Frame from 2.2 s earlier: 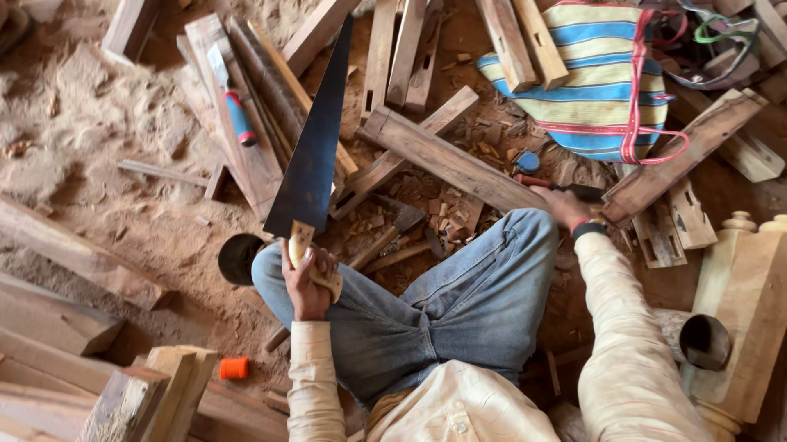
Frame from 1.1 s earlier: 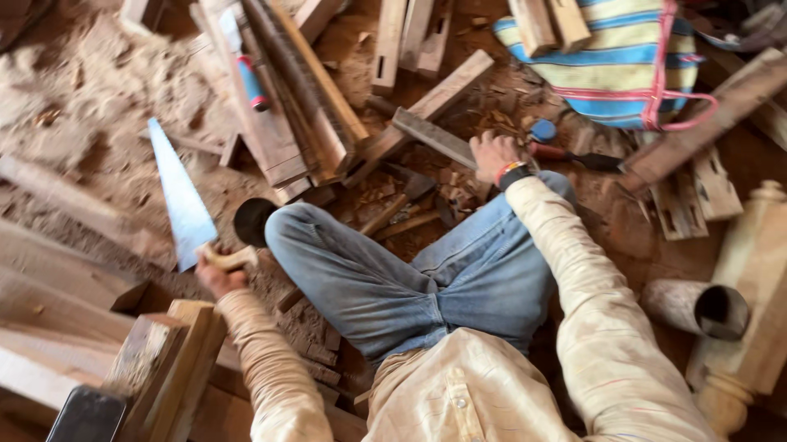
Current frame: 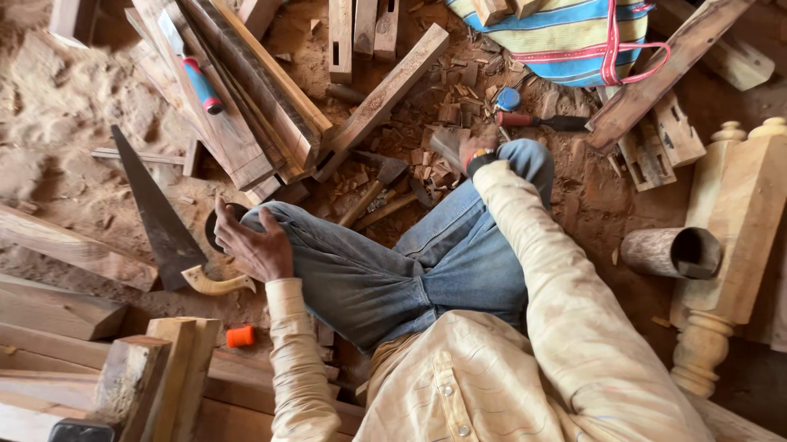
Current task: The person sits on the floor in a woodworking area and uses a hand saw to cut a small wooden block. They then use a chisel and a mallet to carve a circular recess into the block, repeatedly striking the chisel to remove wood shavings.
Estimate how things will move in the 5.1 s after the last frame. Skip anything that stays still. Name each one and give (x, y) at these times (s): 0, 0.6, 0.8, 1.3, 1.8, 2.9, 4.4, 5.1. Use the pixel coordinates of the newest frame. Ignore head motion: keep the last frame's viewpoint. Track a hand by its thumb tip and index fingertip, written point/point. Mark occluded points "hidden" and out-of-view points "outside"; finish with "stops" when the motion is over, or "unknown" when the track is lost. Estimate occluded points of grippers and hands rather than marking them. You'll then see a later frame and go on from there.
grey-brown wooden plank: (449, 149) (464, 163) (458, 168) (467, 169) stops
adze hammer with wooden handle: (389, 169) (389, 169) (389, 169) (389, 169) (383, 178) (337, 115) (391, 17) (416, 47)
chisel with red-orange handle: (526, 120) (526, 120) (526, 120) (526, 120) (523, 129) (503, 107) (469, 127) (465, 131)
left hand: (264, 205)/(211, 191) (258, 212)/(209, 203) (262, 212)/(216, 200) (369, 190)/(351, 178) (394, 193)/(382, 183) (399, 134)/(387, 124) (400, 108)/(389, 103) (414, 134)/(415, 124)
right hand: (465, 152)/(454, 125) (463, 161)/(451, 152) (462, 167)/(449, 157) (465, 123)/(452, 106) (511, 131)/(505, 116) (470, 110)/(479, 117) (439, 130)/(451, 138) (435, 139)/(446, 145)

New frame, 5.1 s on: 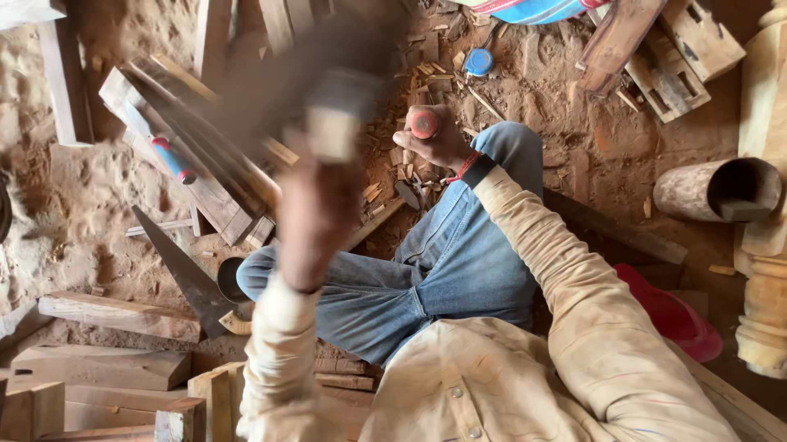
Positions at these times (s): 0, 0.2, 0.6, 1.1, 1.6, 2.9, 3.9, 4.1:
adze hammer with wooden handle: (314, 80) (396, 118) (215, 102) (285, 178) (307, 206) (303, 198) (283, 201) (290, 211)
chisel with red-orange handle: (423, 124) (425, 125) (429, 127) (463, 111) (452, 119) (450, 119) (436, 80) (459, 83)
left hand: (347, 165)/(345, 154) (399, 204)/(375, 176) (358, 156)/(325, 140) (348, 148)/(346, 156) (359, 160)/(362, 169) (368, 171)/(369, 168) (351, 164)/(350, 183) (361, 171)/(359, 182)
right hand: (400, 137)/(415, 139) (397, 135)/(418, 138) (404, 143)/(417, 144) (421, 139)/(438, 129) (422, 141)/(436, 134) (416, 128)/(434, 131) (416, 85)/(428, 93) (427, 89)/(437, 97)

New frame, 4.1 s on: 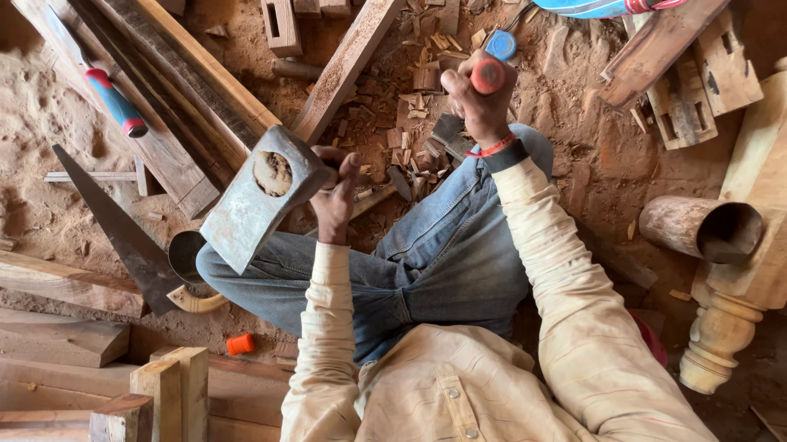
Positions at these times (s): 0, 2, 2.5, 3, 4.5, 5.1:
adze hammer with wooden handle: (266, 193) hidden (430, 73) (316, 20) (224, 175) (197, 183)
chisel with red-orange handle: (487, 77) (434, 96) (433, 99) (432, 102) (520, 74) (475, 78)
left hand: (354, 155)/(349, 165) (155, 210)/(171, 190) (408, 201)/(388, 181) (354, 162)/(349, 171) (330, 126)/(327, 123) (296, 140)/(287, 151)
right hand: (446, 73)/(453, 83) (405, 106)/(425, 111) (410, 114)/(416, 102) (406, 113)/(423, 114) (494, 64)/(502, 71) (441, 81)/(451, 86)

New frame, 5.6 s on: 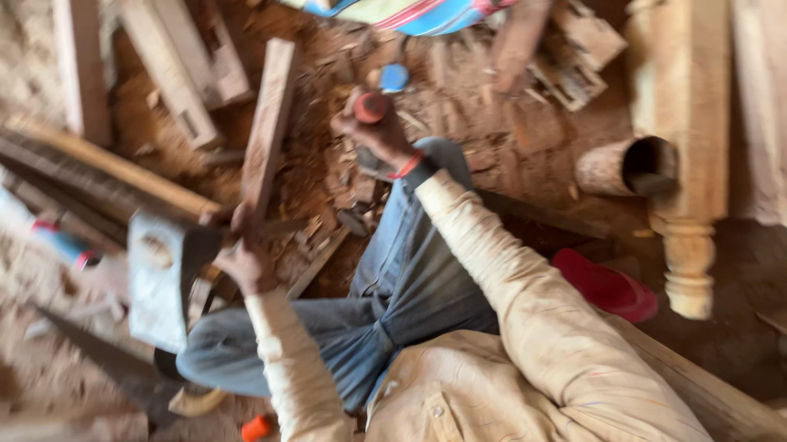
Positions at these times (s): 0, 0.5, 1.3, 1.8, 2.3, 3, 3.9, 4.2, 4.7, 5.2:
adze hammer with wooden handle: (166, 273) (230, 238) (251, 232) (244, 235) (208, 201) (168, 105) (336, 138) (255, 88) (308, 128) (326, 147)
chisel with red-orange handle: (370, 109) (378, 93) (376, 103) (374, 112) (368, 129) (359, 137) (356, 137) (355, 137) (363, 140) hidden
left hand: (244, 207)/(240, 217) (283, 194)/(289, 197) (302, 196)/(301, 177) (299, 196)/(295, 179) (290, 192)/(269, 176) (284, 216)/(245, 201) (332, 210)/(305, 187) (316, 222)/(284, 210) (335, 227)/(300, 202) (338, 226)/(319, 209)
right hand: (338, 121)/(351, 119) (344, 101)/(356, 107) (344, 114)/(359, 121) (343, 123)/(357, 127) (340, 140)/(353, 141) (335, 148)/(348, 149) (341, 152)/(342, 146) (336, 151)/(345, 152) (343, 157)/(342, 148) (339, 155)/(343, 135)

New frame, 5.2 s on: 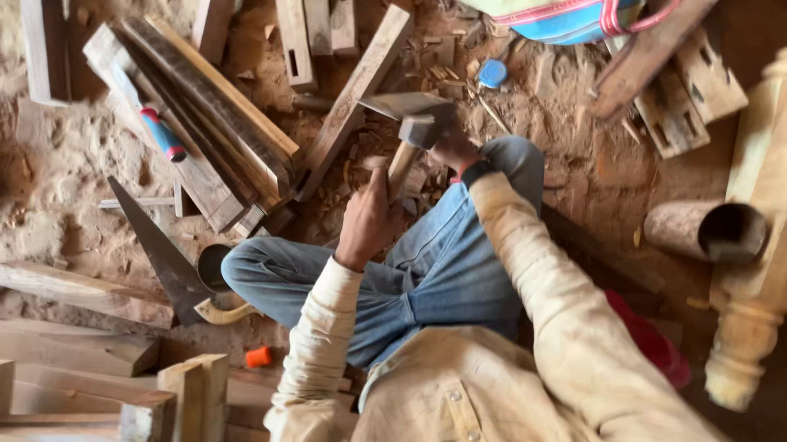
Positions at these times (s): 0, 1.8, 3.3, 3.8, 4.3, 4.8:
adze hammer with wooden handle: (416, 118) (155, 85) (199, 4) (402, 86) (281, 181) (267, 190)
chisel with red-orange handle: hidden (450, 98) (447, 115) (451, 103) (504, 90) (495, 85)
left hand: (400, 196)/(389, 174) (302, 114)/(309, 122) (374, 116)/(356, 137) (400, 181)/(386, 166) (357, 151)/(352, 155) (348, 153)/(341, 160)
right hand: (416, 133)/(426, 116) (420, 101)/(434, 106) (419, 122)/(439, 124) (427, 108)/(436, 110) (476, 79)/(481, 91) (464, 76)/(471, 89)

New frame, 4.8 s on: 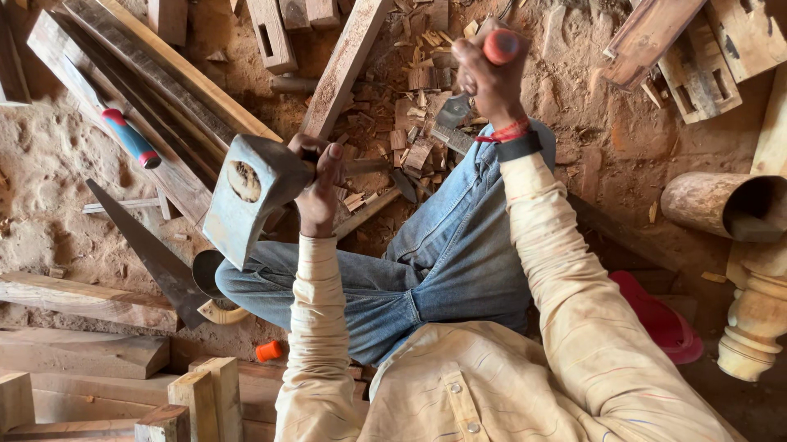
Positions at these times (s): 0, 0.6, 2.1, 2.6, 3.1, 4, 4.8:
adze hammer with wooden handle: (250, 194) (282, 190) outside (423, 69) (334, 25) (397, 47) (255, 180)
chisel with red-orange handle: (498, 50) (490, 56) (449, 82) (443, 84) (437, 87) (447, 80) (505, 80)
left hand: (335, 144)/(328, 152) (359, 142)/(349, 149) (399, 165)/(373, 131) (398, 169)/(385, 140) (362, 120)/(353, 109) (406, 163)/(389, 143) (322, 133)/(313, 134)
right hand: (462, 43)/(470, 56) (451, 47)/(467, 63) (413, 98)/(433, 97) (417, 106)/(427, 92) (407, 103)/(427, 103) (416, 83)/(433, 78) (542, 36)/(544, 41)

